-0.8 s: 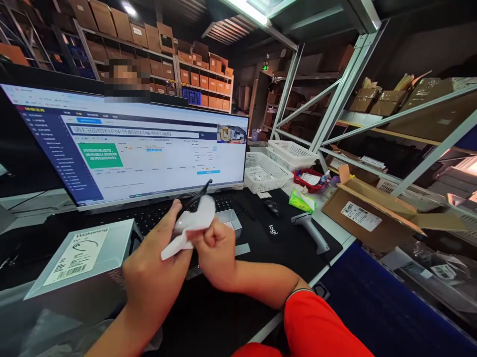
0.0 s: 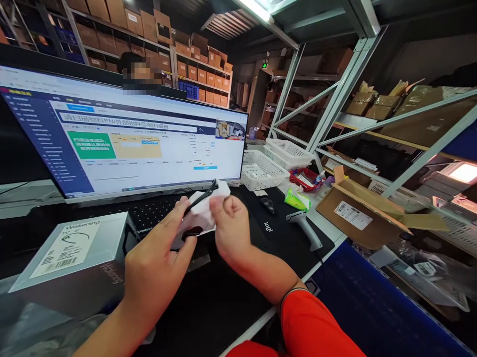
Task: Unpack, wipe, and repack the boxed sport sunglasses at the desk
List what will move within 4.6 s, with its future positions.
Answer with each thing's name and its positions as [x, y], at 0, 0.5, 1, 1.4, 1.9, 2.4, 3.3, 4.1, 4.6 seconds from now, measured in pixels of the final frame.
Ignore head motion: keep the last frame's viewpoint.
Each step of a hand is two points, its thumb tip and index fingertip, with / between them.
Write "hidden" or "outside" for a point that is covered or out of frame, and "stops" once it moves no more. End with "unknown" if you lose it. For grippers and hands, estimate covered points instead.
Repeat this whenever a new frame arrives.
black sport sunglasses: [194, 210] [196, 211] [197, 227] [187, 222] [200, 231] [201, 230] [197, 242] [179, 219] [160, 208]
white wiping cloth: [203, 211] [206, 209] [261, 168] [269, 171] [230, 201] [215, 209] [204, 243] [249, 178] [192, 210]
left hand: [189, 228]/[188, 200] [190, 225]/[194, 199] [181, 232]/[193, 207] [177, 228]/[184, 204] [175, 240]/[190, 212] [179, 235]/[199, 209] [186, 241]/[212, 220] [169, 221]/[170, 197] [157, 226]/[137, 196]
right hand: [208, 200]/[229, 221] [210, 195]/[230, 209] [268, 174]/[284, 196] [279, 169]/[294, 194] [245, 195]/[270, 204] [220, 226]/[220, 217] [210, 239]/[231, 235] [260, 180]/[262, 180] [199, 211]/[206, 196]

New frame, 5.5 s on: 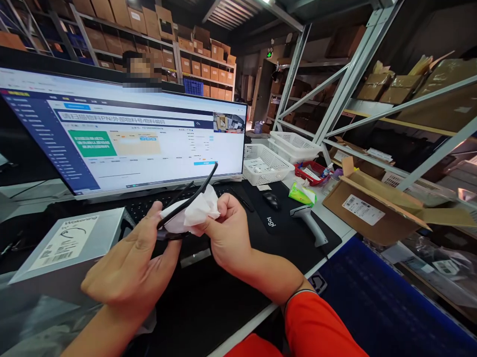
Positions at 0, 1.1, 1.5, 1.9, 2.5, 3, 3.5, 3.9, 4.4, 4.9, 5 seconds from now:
black sport sunglasses: [177, 212] [153, 205] [178, 211] [180, 211] [163, 211] [161, 221] [152, 208] [139, 212] [144, 214] [174, 212] [179, 211]
white wiping cloth: [195, 212] [191, 207] [193, 202] [197, 198] [242, 172] [271, 170] [177, 221] [165, 221] [169, 223] [188, 216] [194, 211]
left hand: [166, 227]/[163, 204] [157, 221]/[139, 200] [175, 221]/[165, 202] [174, 221]/[165, 201] [156, 217]/[152, 192] [161, 224]/[150, 194] [149, 220]/[141, 196] [141, 226]/[137, 199] [141, 228]/[133, 197] [169, 231]/[161, 208] [170, 230]/[164, 207]
right hand: [187, 214]/[224, 211] [177, 211]/[206, 215] [191, 203]/[220, 213] [195, 200]/[221, 207] [244, 167]/[263, 178] [272, 167]/[284, 164] [181, 219]/[179, 203] [158, 253]/[202, 235] [172, 247]/[195, 237] [181, 220]/[222, 224] [189, 212]/[225, 220]

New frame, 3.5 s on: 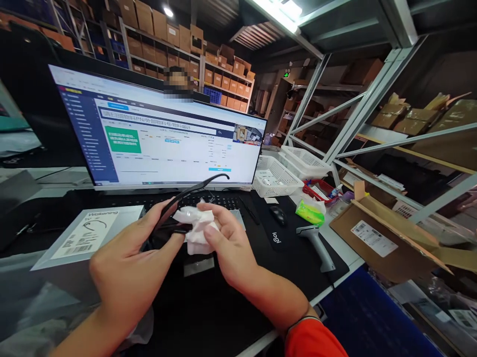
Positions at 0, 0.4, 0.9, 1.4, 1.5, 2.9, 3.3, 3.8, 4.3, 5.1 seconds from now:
black sport sunglasses: [175, 210] [165, 213] [170, 217] [197, 218] [201, 218] [199, 212] [189, 218] [205, 246] [200, 253] [196, 248]
white wiping cloth: [198, 228] [189, 227] [192, 229] [209, 224] [216, 220] [205, 227] [250, 205] [234, 246] [212, 250] [205, 253]
left hand: [170, 222]/[167, 197] [164, 228]/[166, 201] [163, 230]/[166, 200] [187, 236]/[191, 215] [188, 235]/[193, 213] [186, 234]/[191, 213] [182, 227]/[193, 202] [192, 242]/[207, 222] [196, 251]/[208, 237] [185, 248]/[201, 232]
right hand: [204, 227]/[201, 209] [183, 260]/[220, 246] [196, 255]/[212, 246] [205, 228]/[238, 237] [213, 221]/[242, 233] [200, 228]/[232, 242] [251, 206]/[277, 214] [225, 253]/[254, 244] [209, 255]/[233, 256] [197, 255]/[229, 260]

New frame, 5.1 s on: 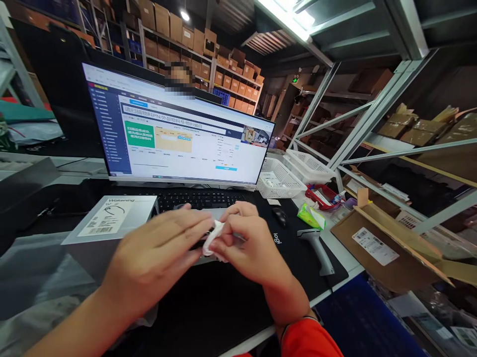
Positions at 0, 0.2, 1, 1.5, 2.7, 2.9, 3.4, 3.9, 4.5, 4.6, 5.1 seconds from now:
black sport sunglasses: [206, 236] [210, 239] [190, 212] [188, 201] [188, 203] [185, 201] [213, 228] [210, 226] [218, 206] [223, 213] [214, 198]
white wiping cloth: [214, 241] [229, 242] [267, 188] [200, 218] [211, 204] [252, 191] [238, 238] [218, 236] [212, 234] [235, 213] [210, 218]
left hand: [196, 235]/[212, 221] [196, 236]/[212, 221] [191, 210]/[186, 201] [183, 216]/[185, 192] [185, 215]/[181, 192] [178, 211]/[177, 186] [198, 224]/[215, 210] [201, 226]/[216, 210] [206, 227]/[211, 214] [213, 231]/[219, 219] [210, 224]/[208, 213]
right hand: [207, 242]/[235, 249] [222, 252]/[251, 248] [276, 188]/[285, 204] [183, 222]/[211, 239] [205, 190]/[232, 212] [257, 177]/[268, 201] [225, 232]/[259, 232] [211, 228]/[240, 234] [204, 218]/[240, 232] [227, 198]/[257, 212] [209, 205]/[237, 221]

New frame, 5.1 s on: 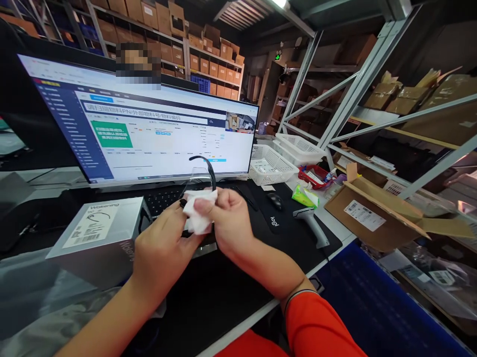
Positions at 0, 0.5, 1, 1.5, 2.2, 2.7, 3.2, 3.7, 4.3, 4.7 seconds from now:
black sport sunglasses: [201, 191] [198, 188] [197, 189] [195, 189] [196, 202] [199, 192] [202, 206] [215, 236] [220, 233] [219, 234]
white wiping cloth: [198, 211] [194, 211] [193, 213] [190, 215] [206, 195] [195, 216] [250, 193] [234, 236] [244, 239] [241, 245]
left hand: [201, 217]/[197, 207] [200, 218]/[194, 215] [199, 217]/[193, 217] [194, 219]/[189, 217] [196, 219]/[195, 210] [195, 219]/[192, 214] [190, 219]/[193, 210] [209, 243]/[216, 239] [209, 243]/[219, 244] [208, 242]/[217, 246]
right hand: [194, 198]/[228, 211] [188, 201]/[224, 215] [188, 202]/[224, 218] [184, 204]/[223, 220] [199, 184]/[228, 204] [189, 202]/[226, 218] [246, 181]/[270, 193] [222, 238]/[245, 217] [232, 244]/[243, 229] [236, 239]/[243, 243]

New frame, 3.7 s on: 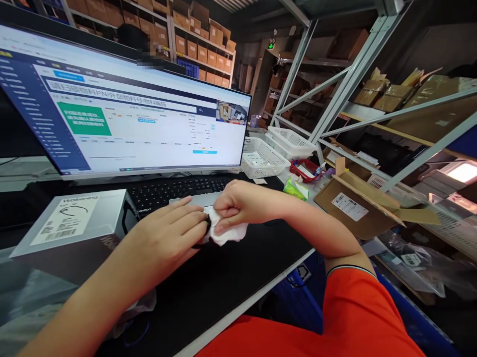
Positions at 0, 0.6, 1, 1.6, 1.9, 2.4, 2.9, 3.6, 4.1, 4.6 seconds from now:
black sport sunglasses: [206, 228] [212, 225] [210, 226] [210, 226] [211, 228] [213, 229] [212, 229] [178, 192] [177, 187] [172, 184]
white wiping cloth: [226, 228] [236, 230] [233, 237] [226, 246] [237, 238] [236, 238] [240, 233] [196, 205] [186, 209] [175, 209]
left hand: [200, 235]/[207, 231] [200, 236]/[210, 236] [198, 235]/[208, 238] [199, 235]/[209, 240] [192, 233]/[201, 240] [193, 232]/[201, 237] [190, 233]/[200, 237] [184, 205]/[171, 201] [186, 208]/[173, 212] [175, 204]/[166, 205]
right hand: [214, 230]/[237, 209] [224, 235]/[235, 220] [227, 230]/[236, 234] [220, 245]/[225, 244] [230, 241]/[243, 235] [226, 237]/[244, 234] [233, 231]/[250, 226] [195, 197]/[212, 203] [171, 191]/[209, 196] [165, 192]/[203, 200]

